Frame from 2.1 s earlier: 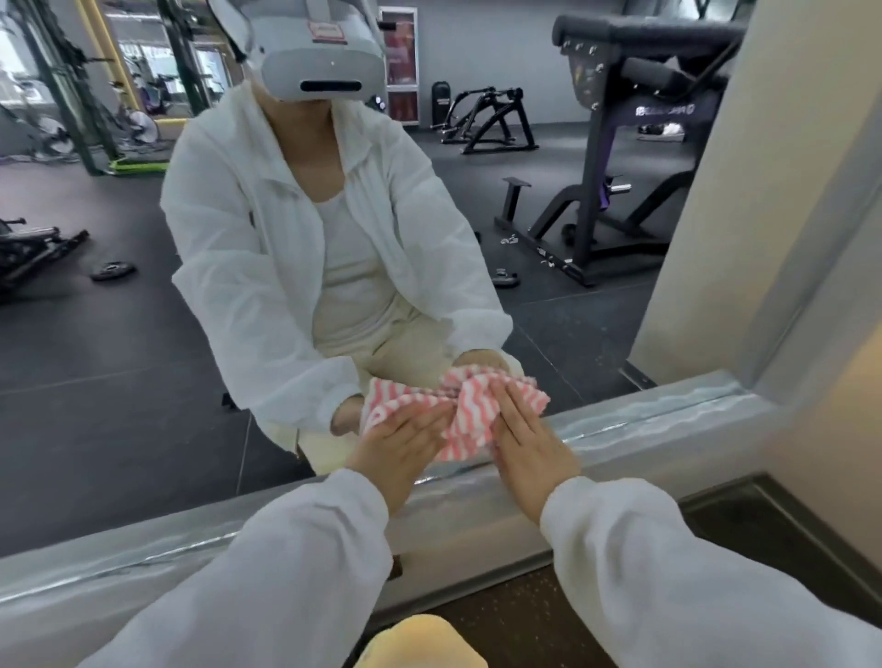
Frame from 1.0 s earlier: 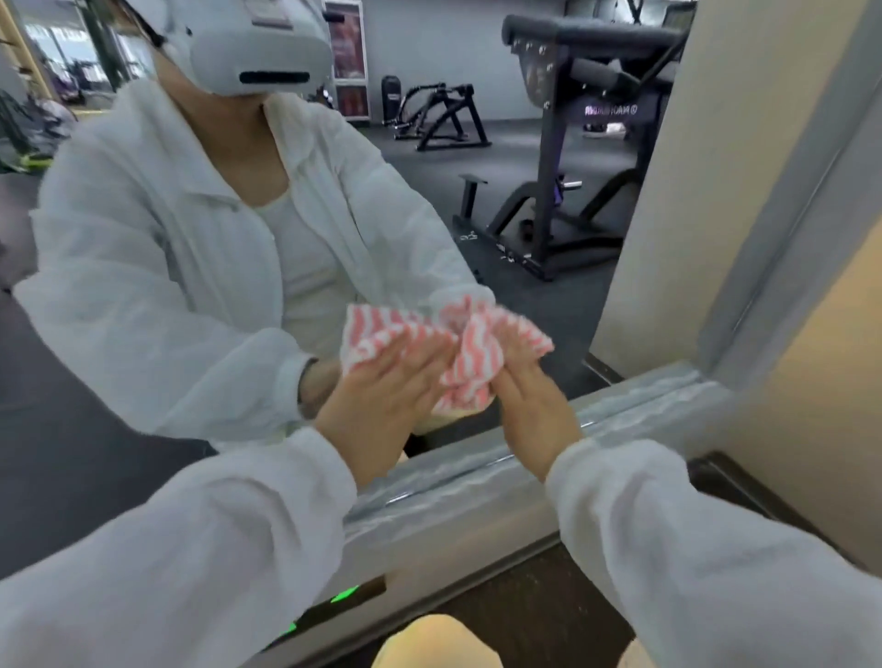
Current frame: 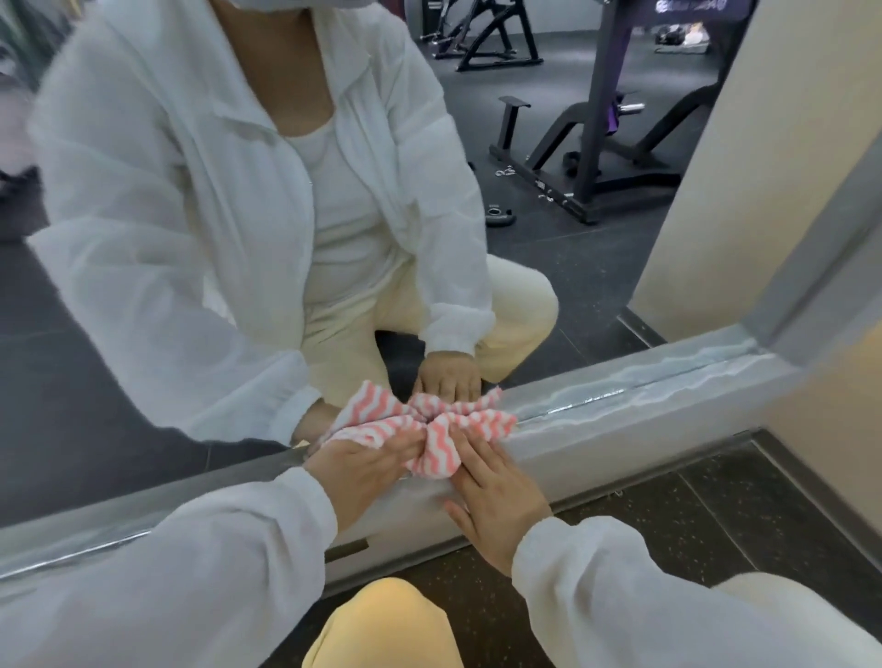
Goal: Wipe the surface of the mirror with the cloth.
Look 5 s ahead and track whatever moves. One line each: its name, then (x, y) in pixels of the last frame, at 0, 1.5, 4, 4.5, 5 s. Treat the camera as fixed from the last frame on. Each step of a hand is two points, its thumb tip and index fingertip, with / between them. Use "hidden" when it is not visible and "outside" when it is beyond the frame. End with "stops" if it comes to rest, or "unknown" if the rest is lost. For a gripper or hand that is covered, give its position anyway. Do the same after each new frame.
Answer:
pink and white striped cloth: (431, 439) (543, 152) outside outside outside
left hand: (389, 478)/(439, 456) (521, 250)/(493, 154) outside outside outside
right hand: (443, 491)/(446, 417) (599, 203)/(587, 88) outside outside outside

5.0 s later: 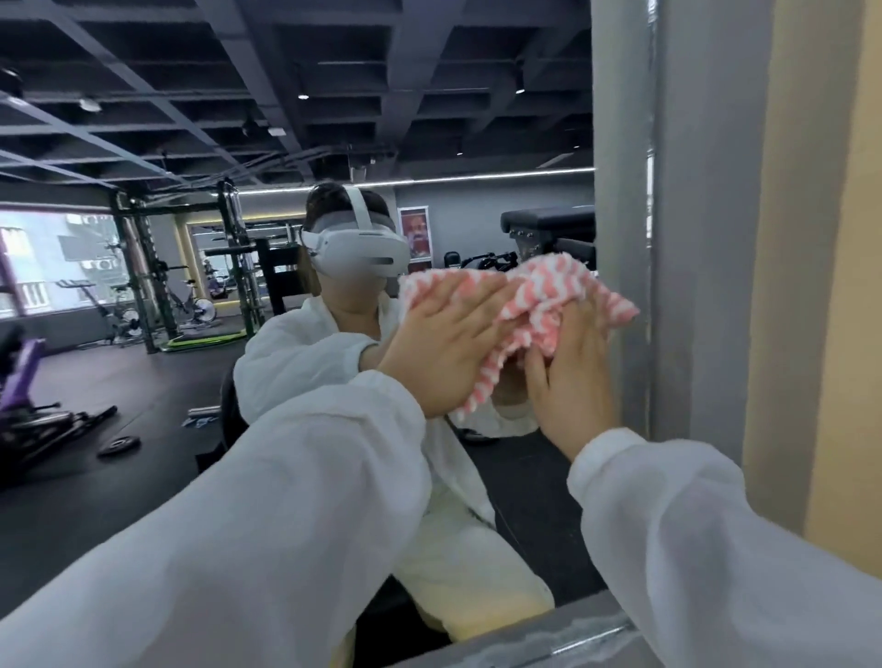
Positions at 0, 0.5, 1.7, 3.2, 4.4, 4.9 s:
pink and white striped cloth: (524, 310) (273, 394) (354, 603) (421, 522) (461, 635) (473, 283)
left hand: (480, 351)/(497, 316) (252, 429)/(266, 387) (325, 654)/(340, 602) (381, 599)/(402, 546) outside/(473, 649) (458, 314)/(470, 265)
right hand: (531, 333)/(557, 293) (303, 441)/(292, 391) (400, 656)/(388, 605) (442, 561)/(438, 493) outside/(475, 628) (509, 297)/(509, 274)

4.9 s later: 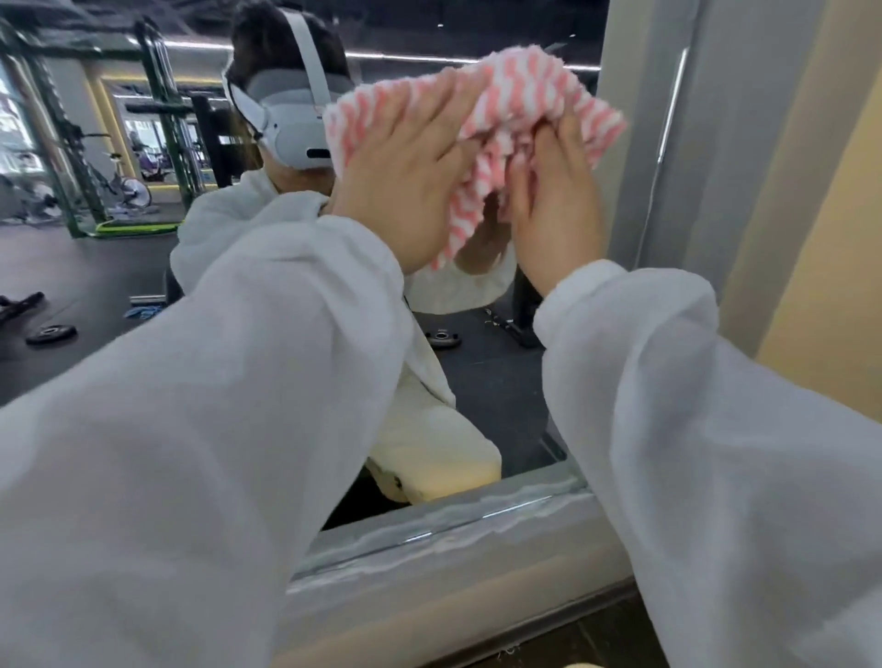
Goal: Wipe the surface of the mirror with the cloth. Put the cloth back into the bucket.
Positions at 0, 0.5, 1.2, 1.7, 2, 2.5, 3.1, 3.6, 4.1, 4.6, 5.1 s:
pink and white striped cloth: (482, 124) (462, 485) (521, 206) (509, 412) (490, 497) (562, 173) (552, 376) (515, 489) (259, 584) outside hidden
left hand: (463, 160)/(481, 100) (432, 524)/(470, 507) (505, 244)/(529, 190) (475, 450)/(505, 426) (470, 548)/(506, 504) (551, 226)/(570, 166) (532, 431)/(564, 393) (489, 541)/(525, 506) (267, 609)/(277, 571) outside unknown
right hand: (522, 145)/(523, 121) (498, 530)/(479, 492) (529, 217)/(562, 187) (533, 466)/(527, 440) (508, 521)/(515, 493) (574, 164)/(598, 148) (558, 392)/(589, 374) (523, 503)/(541, 507) (282, 590)/(299, 603) outside unknown

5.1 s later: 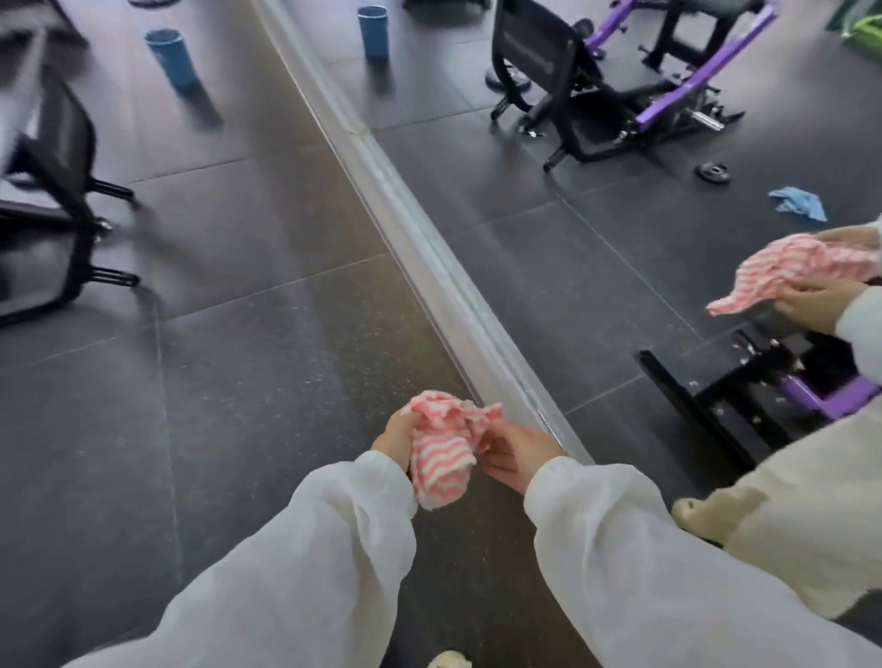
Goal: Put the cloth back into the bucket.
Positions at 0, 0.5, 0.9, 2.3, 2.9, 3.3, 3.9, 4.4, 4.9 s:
pink and white striped cloth: (444, 443) (363, 290) (269, 178) outside outside outside outside outside (138, 11)
left hand: (422, 404)/(436, 431) (341, 302)/(356, 296) (266, 163)/(272, 190) outside outside outside outside outside (130, 13)/(133, 19)
right hand: (480, 424)/(473, 439) (357, 260)/(359, 257) (258, 148)/(256, 156) outside outside outside outside outside (145, 8)/(143, 8)

